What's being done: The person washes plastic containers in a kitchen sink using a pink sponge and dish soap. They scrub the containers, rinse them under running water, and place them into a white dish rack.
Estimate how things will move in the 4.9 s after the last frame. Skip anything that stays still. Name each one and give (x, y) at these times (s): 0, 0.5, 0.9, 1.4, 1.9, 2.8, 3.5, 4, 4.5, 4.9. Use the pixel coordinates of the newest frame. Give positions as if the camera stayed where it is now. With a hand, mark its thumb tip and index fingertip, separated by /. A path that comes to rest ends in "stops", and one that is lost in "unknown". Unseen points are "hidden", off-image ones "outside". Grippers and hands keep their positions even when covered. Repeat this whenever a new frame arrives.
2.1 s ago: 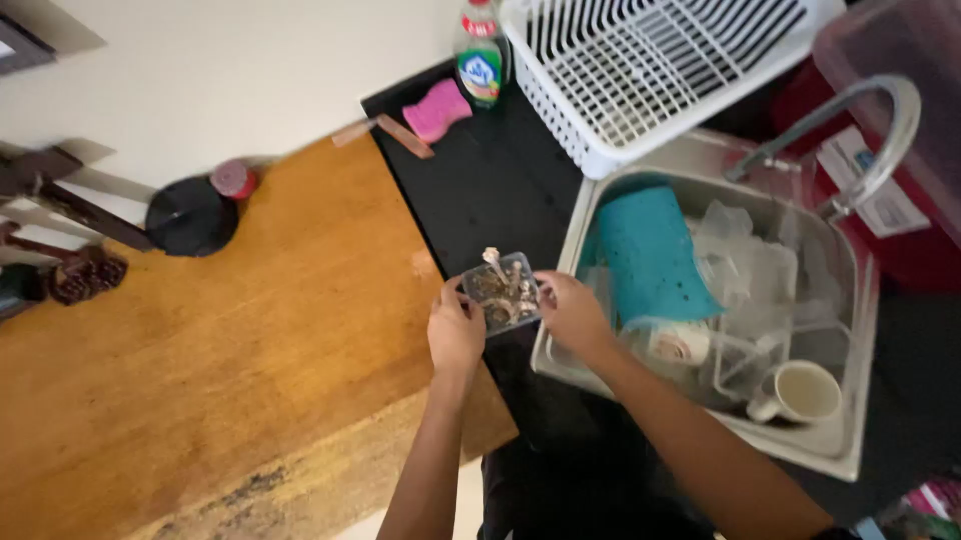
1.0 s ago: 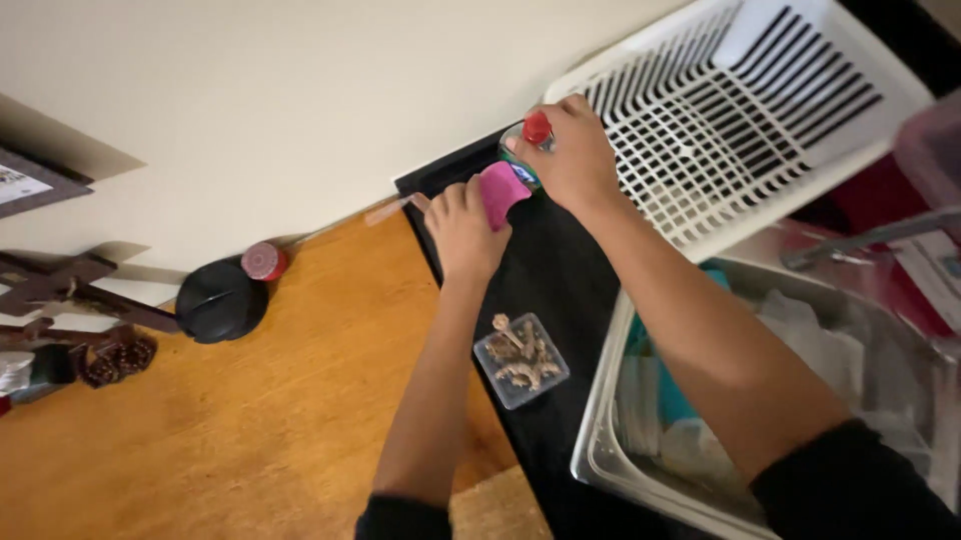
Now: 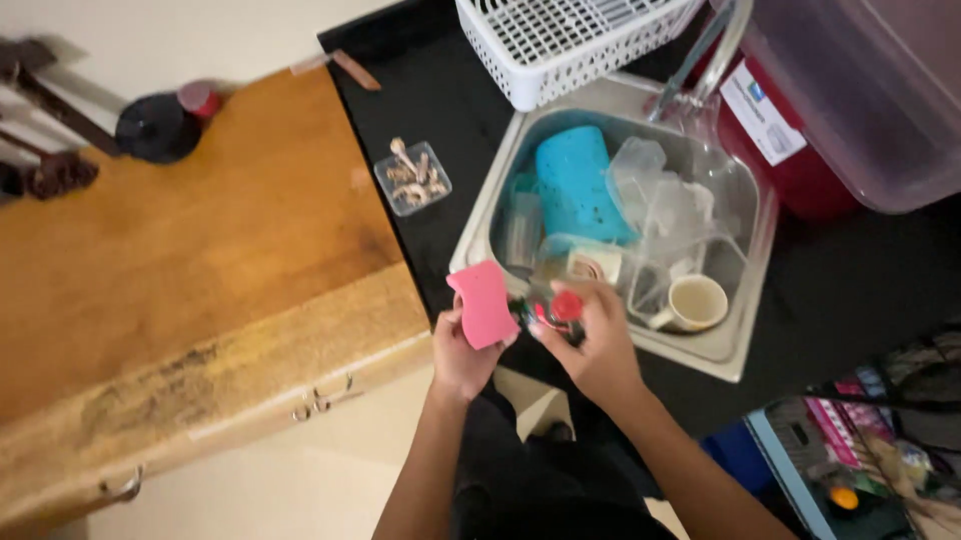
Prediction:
pink sponge: (482, 303) (489, 317) (504, 278) (526, 329) (551, 322) (574, 335) (576, 331) (505, 293) (486, 250) (498, 252)
green dish soap bottle with red cap: (547, 312) (560, 309) (548, 291) (571, 288) (582, 312) (606, 330) (602, 315) (597, 267) (594, 226) (573, 219)
left hand: (461, 304)/(482, 278) (482, 317)/(480, 286) (527, 309)/(512, 270) (544, 347)/(536, 313) (597, 344)/(536, 287) (621, 333)/(570, 307) (618, 339)/(549, 304) (466, 285)/(508, 266) (441, 227)/(480, 210) (456, 223)/(497, 208)
right hand: (542, 324)/(562, 287) (564, 332)/(593, 272) (559, 297)/(561, 268) (562, 277)/(576, 254) (594, 304)/(570, 291) (613, 307)/(570, 296) (619, 272)/(569, 275) (579, 320)/(584, 242) (610, 277)/(597, 186) (601, 249)/(556, 180)

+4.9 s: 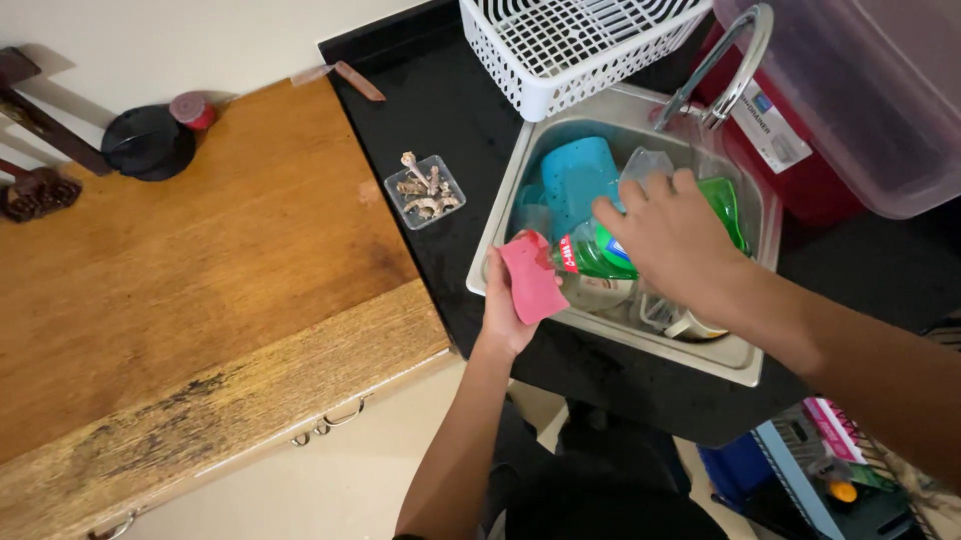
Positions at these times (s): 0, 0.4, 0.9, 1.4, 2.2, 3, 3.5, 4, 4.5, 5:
pink sponge: (532, 278) (545, 276) (548, 272) (544, 263) (519, 257) (486, 279) (487, 282) (469, 319) (473, 333) (561, 301)
green dish soap bottle with red cap: (623, 246) (619, 238) (622, 239) (629, 264) (606, 285) (567, 300) (565, 294) (509, 253) (452, 212) (456, 222)
left hand: (488, 248)/(528, 233) (502, 245)/(547, 233) (504, 243)/(547, 229) (503, 240)/(538, 220) (471, 236)/(514, 217) (440, 255)/(477, 233) (441, 259)/(479, 238) (417, 300)/(458, 273) (434, 295)/(469, 313) (533, 261)/(565, 272)
right hand: (652, 276)/(608, 208) (646, 247)/(609, 198) (650, 272)/(615, 200) (660, 297)/(631, 227) (600, 335)/(622, 253) (566, 302)/(607, 270) (570, 283)/(593, 253) (503, 224)/(517, 191) (447, 211)/(454, 157) (600, 265)/(596, 242)

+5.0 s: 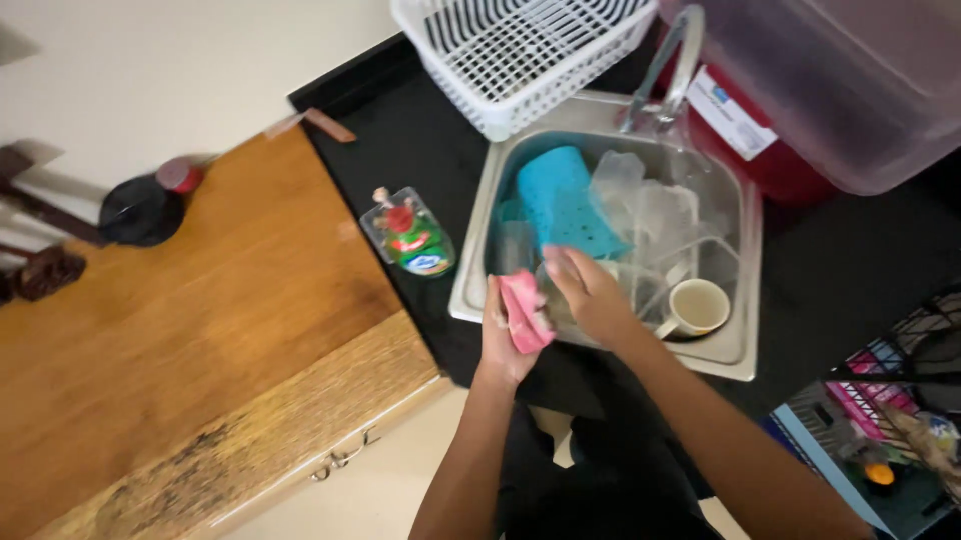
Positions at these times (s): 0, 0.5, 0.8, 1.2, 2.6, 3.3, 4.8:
pink sponge: (524, 312) (711, 296) (738, 266) (692, 244) (791, 278) (801, 212) (785, 226)
clear plastic container with hinged lid: (643, 207) (643, 207) (643, 207) (643, 207) (547, 207) (546, 201) (617, 202)
left hand: (493, 277)/(524, 284) (646, 287)/(629, 265) (697, 277)/(680, 267) (624, 244)/(633, 241) (507, 260)/(491, 254) (611, 226)/(592, 201) (547, 215)/(569, 218)
right hand: (553, 274)/(551, 250) (676, 297)/(651, 283) (703, 272)/(677, 284) (661, 247)/(642, 256) (792, 297)/(793, 294) (751, 234)/(760, 219) (655, 157)/(673, 164)

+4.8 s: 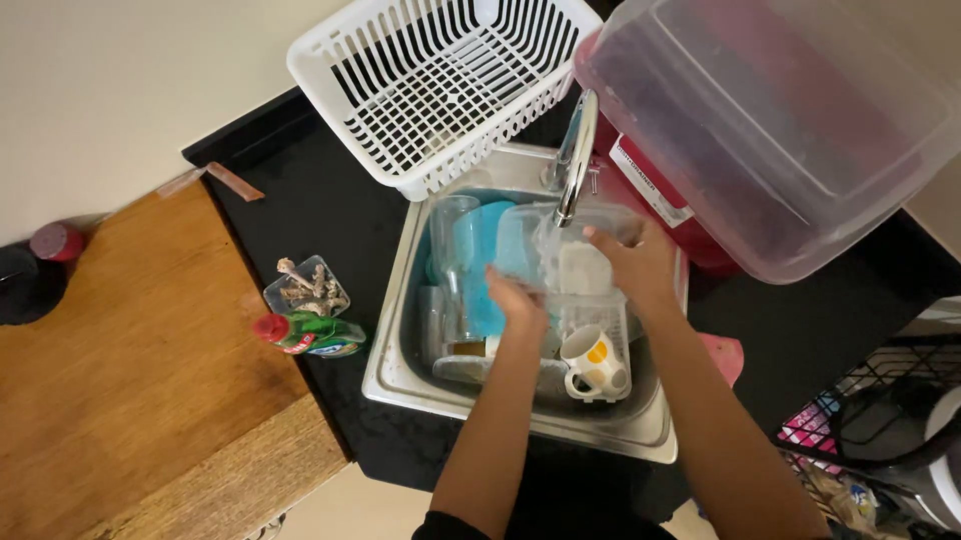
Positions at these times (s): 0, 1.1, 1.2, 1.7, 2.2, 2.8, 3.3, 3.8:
clear plastic container with hinged lid: (559, 258) (546, 253) (540, 253) (541, 267) (577, 305) (543, 289) (548, 294) (548, 303)
left hand: (487, 265)/(512, 266) (529, 269)/(538, 257) (529, 268)/(535, 258) (496, 266)/(533, 267) (544, 289)/(535, 289) (501, 236)/(498, 237) (507, 252)/(516, 255) (503, 252)/(513, 253)
right hand: (589, 234)/(610, 237) (536, 283)/(540, 275) (553, 274)/(558, 268) (537, 305)/(529, 289) (596, 251)/(602, 248) (514, 278)/(511, 254) (526, 286)/(529, 289) (536, 270)/(554, 278)

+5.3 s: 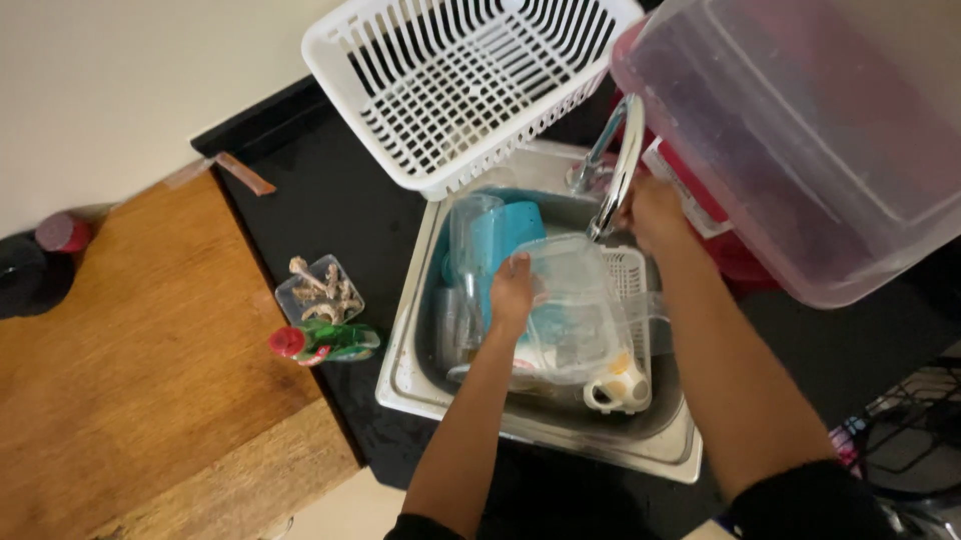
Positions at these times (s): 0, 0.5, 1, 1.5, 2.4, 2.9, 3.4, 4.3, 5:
pink sponge: (751, 392) (751, 392) (751, 392) (751, 392) (751, 392) (751, 392) (740, 398) (628, 336) (566, 376)
clear plastic container with hinged lid: (568, 307) (577, 302) (585, 282) (574, 256) (538, 226) (556, 300) (552, 336) (595, 377) (560, 355)
left hand: (524, 256)/(527, 258) (525, 259)/(534, 255) (561, 257)/(576, 273) (549, 233)/(533, 258) (515, 243)/(501, 222) (508, 330)/(480, 306) (503, 358)/(484, 321) (542, 393)/(535, 343) (489, 383)/(491, 340)
right hand: (634, 175)/(617, 190) (598, 257)/(596, 248) (619, 254)/(628, 241) (593, 243)/(581, 249) (624, 257)/(629, 238) (630, 306)/(642, 260) (730, 392)/(789, 381) (625, 357)/(626, 324) (566, 366)/(563, 345)

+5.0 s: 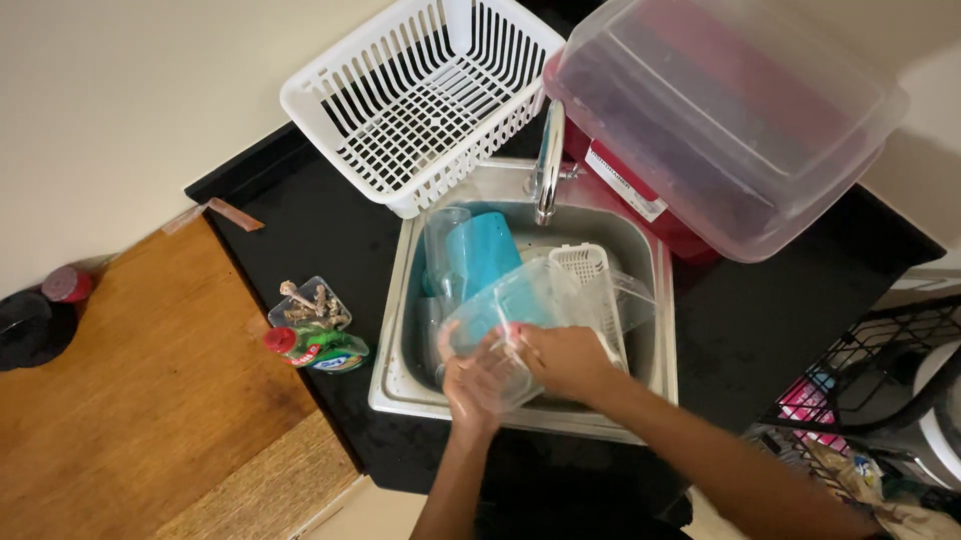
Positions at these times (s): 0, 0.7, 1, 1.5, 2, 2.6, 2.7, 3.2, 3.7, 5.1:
pink sponge: (518, 333) (540, 307) (535, 348) (524, 329) (511, 338) (494, 349) (489, 344) (509, 369) (526, 387) (498, 384)
clear plastic container with hinged lid: (518, 327) (559, 331) (540, 324) (554, 328) (569, 315) (551, 307) (543, 303) (526, 318) (530, 326) (547, 319)
left hand: (455, 356)/(456, 323) (506, 357)/(488, 324) (486, 352)/(470, 320) (501, 340)/(493, 320) (497, 337)/(505, 319) (470, 339)/(505, 325) (475, 344)/(490, 322) (488, 333)/(503, 339) (489, 342)/(471, 314) (485, 322)/(487, 298)
right hand: (524, 336)/(522, 321) (541, 323)/(535, 304) (528, 356)/(532, 332) (541, 378)/(519, 358) (534, 384)/(519, 364) (481, 364)/(488, 318) (476, 357)/(496, 306) (502, 419)/(493, 376) (511, 387)/(522, 378) (505, 410)/(489, 383)

